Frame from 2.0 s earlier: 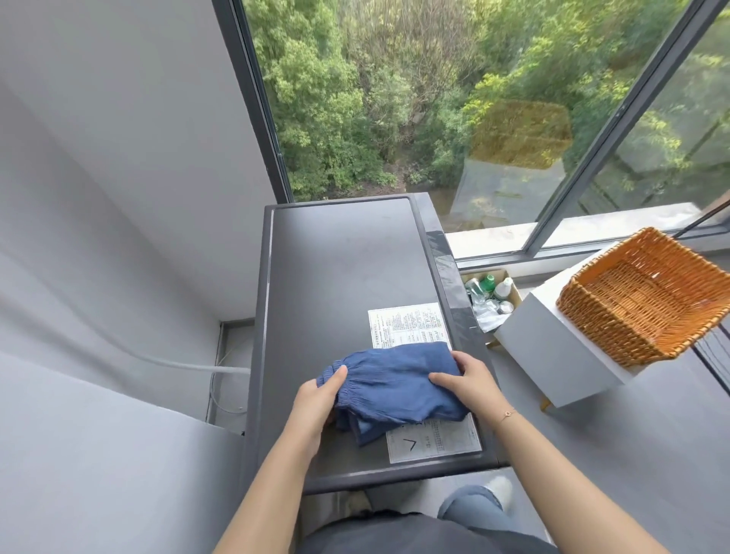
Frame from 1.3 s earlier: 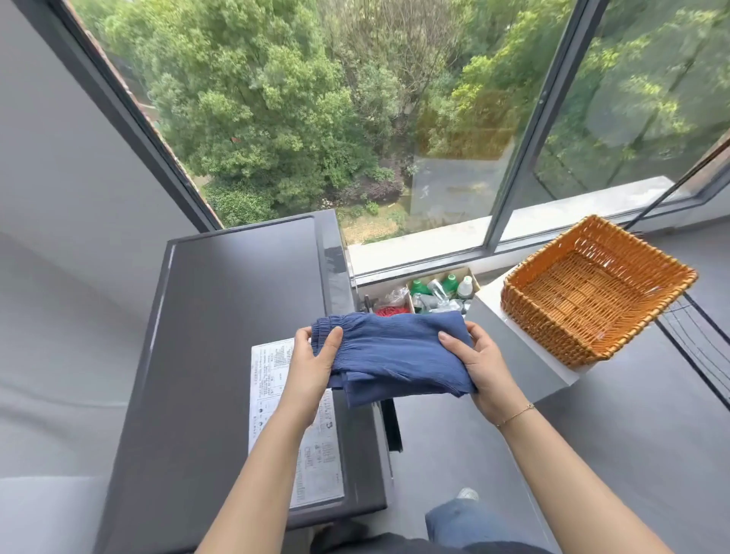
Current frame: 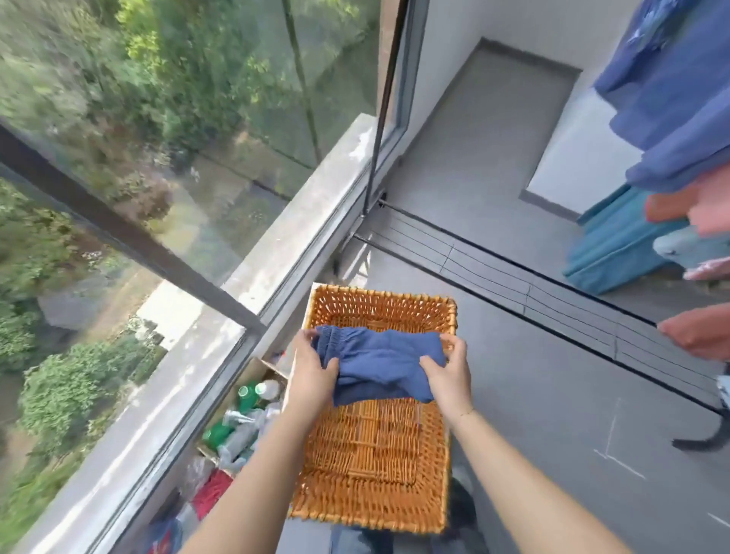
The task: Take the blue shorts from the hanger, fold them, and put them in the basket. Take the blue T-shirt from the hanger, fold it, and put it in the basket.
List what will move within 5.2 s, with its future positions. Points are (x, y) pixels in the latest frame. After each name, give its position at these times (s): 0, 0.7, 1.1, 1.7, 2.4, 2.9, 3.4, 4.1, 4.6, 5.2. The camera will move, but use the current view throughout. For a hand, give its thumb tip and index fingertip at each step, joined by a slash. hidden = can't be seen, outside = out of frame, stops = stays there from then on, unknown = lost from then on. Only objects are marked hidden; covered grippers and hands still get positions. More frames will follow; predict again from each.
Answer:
blue shorts: (380, 362) (377, 333) (376, 336) (369, 340) stops
blue T-shirt: (679, 86) (679, 86) (679, 86) (679, 86) (679, 86) (679, 86) (679, 86) outside outside (573, 23)
left hand: (333, 360)/(318, 335) (368, 347)/(367, 316) (357, 377)/(366, 334) (492, 379)/(489, 363) outside unknown
right hand: (420, 355)/(437, 338) (380, 373)/(384, 342) (396, 358)/(391, 330) (598, 377)/(569, 348) outside unknown

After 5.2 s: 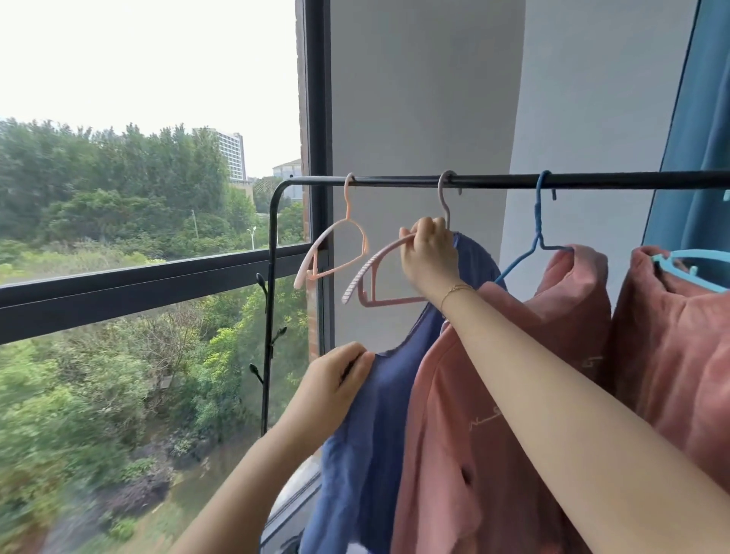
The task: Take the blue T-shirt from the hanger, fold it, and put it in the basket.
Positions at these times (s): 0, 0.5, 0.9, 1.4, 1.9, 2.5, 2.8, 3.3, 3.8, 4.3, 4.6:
blue T-shirt: (371, 434) (393, 430) (401, 440) (373, 442) (384, 473) outside outside outside hidden hidden hidden
left hand: (368, 354)/(355, 380) (354, 318)/(376, 327) (364, 335)/(385, 344) (385, 346)/(370, 363) (373, 350)/(366, 369) (360, 448)/(364, 456) outside outside unknown
right hand: (404, 230)/(416, 234) (429, 281)/(442, 250) (430, 339)/(435, 323) (421, 318)/(428, 315) (442, 393)/(432, 389) outside outside outside unknown

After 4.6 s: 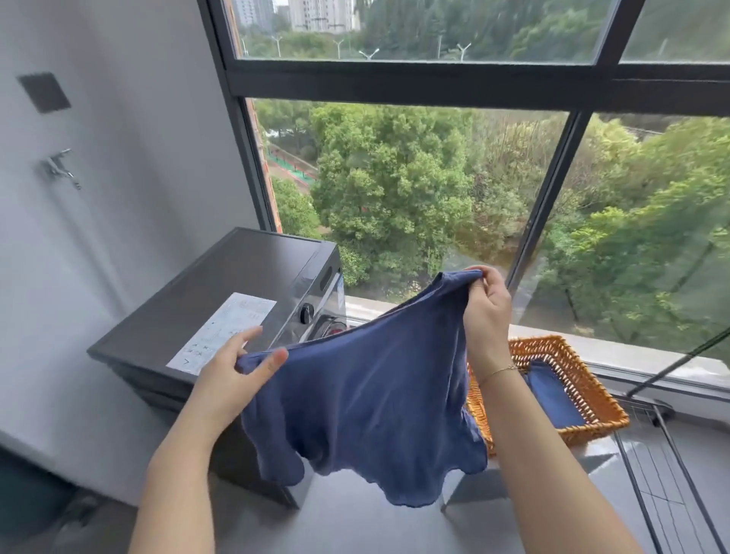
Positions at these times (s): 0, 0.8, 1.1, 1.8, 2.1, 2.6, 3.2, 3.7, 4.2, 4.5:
blue T-shirt: (371, 400) (301, 333) (283, 287) (183, 288) (208, 301) (235, 306) (235, 306) (210, 296) (199, 296) (199, 296)
left hand: (284, 351)/(268, 330) (255, 265)/(251, 265) (223, 242)/(211, 254) (102, 260)/(101, 255) (117, 292)/(114, 279) (158, 306)/(168, 302) (124, 348)/(147, 336) (110, 318)/(103, 317) (111, 360)/(109, 373) (111, 343)/(114, 365)
right hand: (475, 277)/(460, 272) (395, 203)/(387, 198) (341, 181)/(334, 178) (195, 186)/(189, 187) (183, 240)/(178, 237) (208, 309)/(225, 305) (198, 353)/(194, 343) (193, 341)/(191, 340) (209, 383)/(204, 379) (219, 354)/(214, 355)

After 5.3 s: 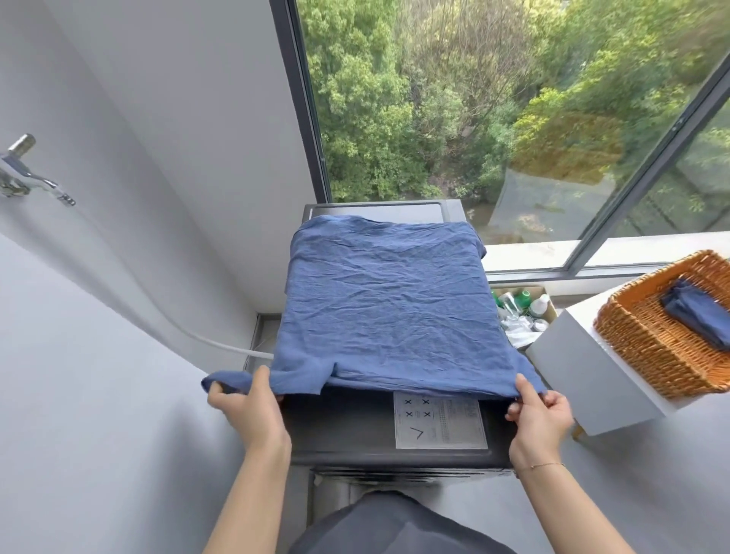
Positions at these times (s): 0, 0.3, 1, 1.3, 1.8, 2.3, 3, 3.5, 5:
blue T-shirt: (390, 311) (381, 293) (380, 291) (380, 291) (380, 293) (378, 293) (389, 297) (395, 302) (384, 306)
left hand: (263, 371)/(228, 373) (273, 297)/(233, 300) (268, 331)/(258, 326) (269, 355)/(283, 360) (268, 355)/(277, 358) (236, 324)/(226, 326) (385, 335)/(376, 325) (413, 346)/(405, 319) (295, 309)/(272, 314)
right hand: (519, 377)/(546, 400) (506, 324)/(529, 328) (438, 314)/(443, 321) (385, 345)/(383, 332) (387, 344)/(392, 328) (426, 345)/(439, 326) (511, 341)/(505, 344) (534, 332)/(531, 333) (388, 300)/(381, 299)

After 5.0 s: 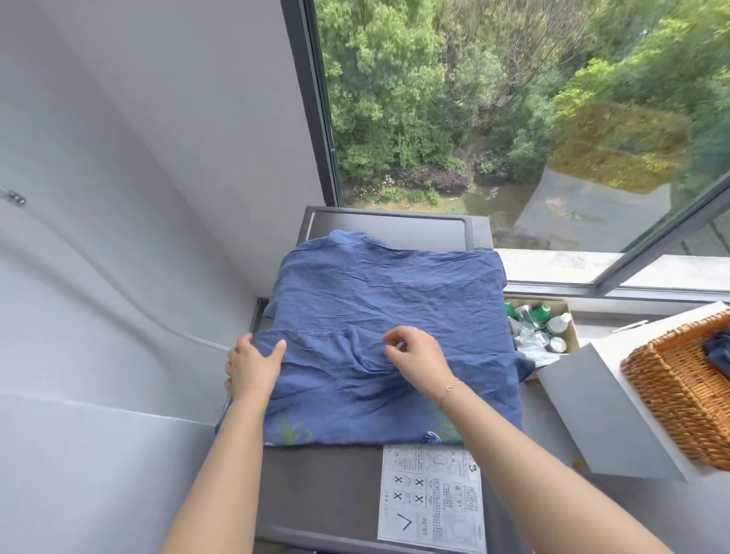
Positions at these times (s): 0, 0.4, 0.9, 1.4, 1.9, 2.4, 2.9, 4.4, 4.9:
blue T-shirt: (386, 343) (387, 349) (376, 344) (385, 345) (385, 345) (385, 345) (398, 345) (388, 372) (390, 372)
left hand: (280, 343)/(254, 344) (269, 322)/(260, 320) (242, 375)/(245, 374) (284, 386)/(299, 369) (304, 389)/(305, 370) (349, 260)/(345, 242) (341, 260)/(342, 252) (265, 336)/(269, 317) (279, 310)/(280, 310)
right hand: (389, 349)/(381, 343) (340, 336)/(349, 334) (359, 390)/(350, 386) (344, 412)/(334, 392) (395, 379)/(391, 361) (462, 274)/(456, 259) (475, 265)/(484, 253) (454, 362)/(455, 339) (349, 367)/(352, 343)

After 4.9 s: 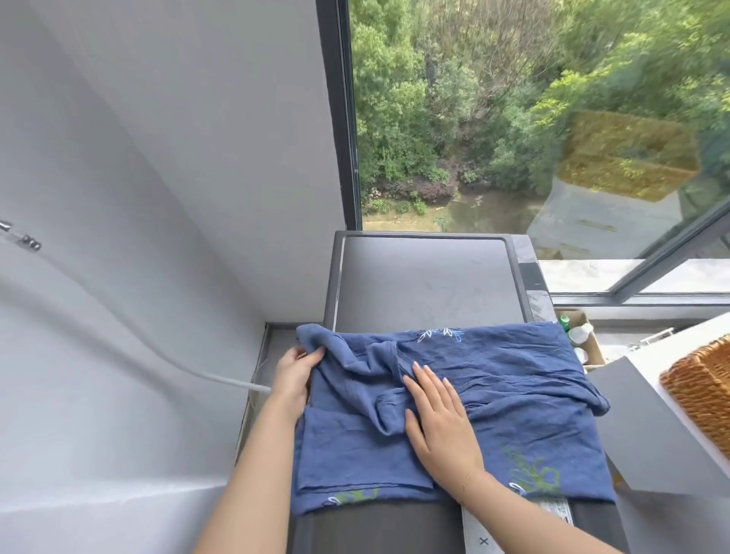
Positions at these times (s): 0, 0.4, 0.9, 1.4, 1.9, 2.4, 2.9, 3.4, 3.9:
left hand: (324, 348)/(324, 348) (287, 355)/(280, 346) (377, 365)/(375, 346) (328, 379)/(345, 379) (390, 441)/(361, 410) (327, 452)/(361, 444) (350, 443)/(358, 431) (341, 362)/(334, 339) (383, 375)/(382, 354)
right hand: (410, 411)/(407, 381) (411, 411)/(407, 388) (440, 423)/(423, 403) (442, 422)/(447, 427) (443, 468)/(436, 474) (465, 454)/(461, 458) (451, 395)/(442, 379) (419, 357)/(427, 335) (420, 379)/(413, 349)

